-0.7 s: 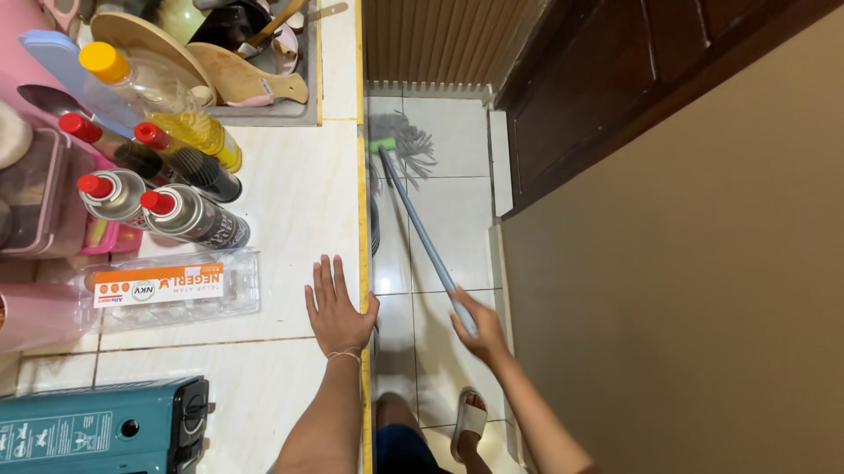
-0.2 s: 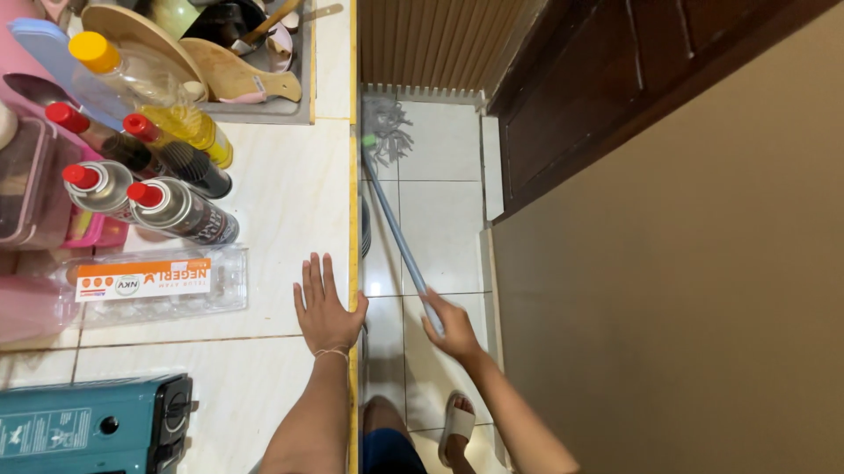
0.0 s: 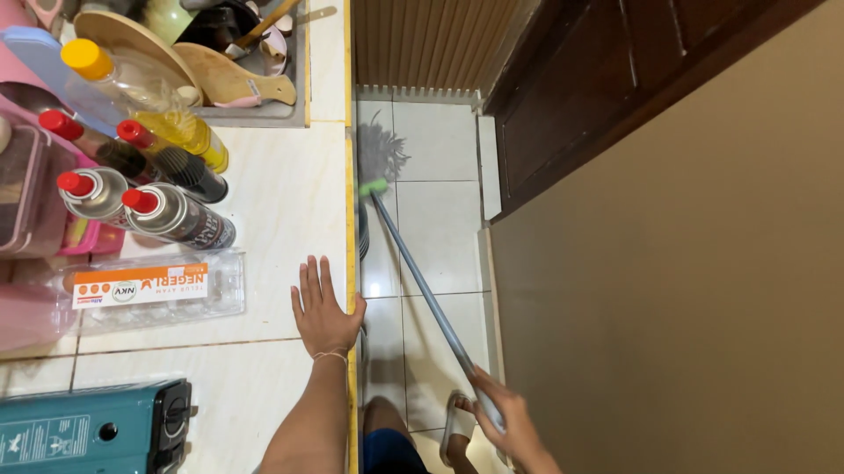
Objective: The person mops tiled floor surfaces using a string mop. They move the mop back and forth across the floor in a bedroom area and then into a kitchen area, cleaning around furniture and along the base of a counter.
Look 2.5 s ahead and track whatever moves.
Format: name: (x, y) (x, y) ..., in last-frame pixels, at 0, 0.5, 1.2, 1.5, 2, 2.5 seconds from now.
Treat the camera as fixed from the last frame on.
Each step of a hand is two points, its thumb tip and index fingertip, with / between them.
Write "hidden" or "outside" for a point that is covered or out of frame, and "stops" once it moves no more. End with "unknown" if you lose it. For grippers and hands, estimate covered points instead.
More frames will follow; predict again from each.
string mop with grey-blue handle and green head clamp: (423, 284) (388, 214) (421, 309) (393, 243) (409, 241) (429, 297)
right hand: (473, 404)/(466, 379) (410, 278)/(408, 259) (466, 433)/(454, 402) (412, 327)/(416, 298) (431, 324)/(428, 301) (454, 423)/(452, 399)

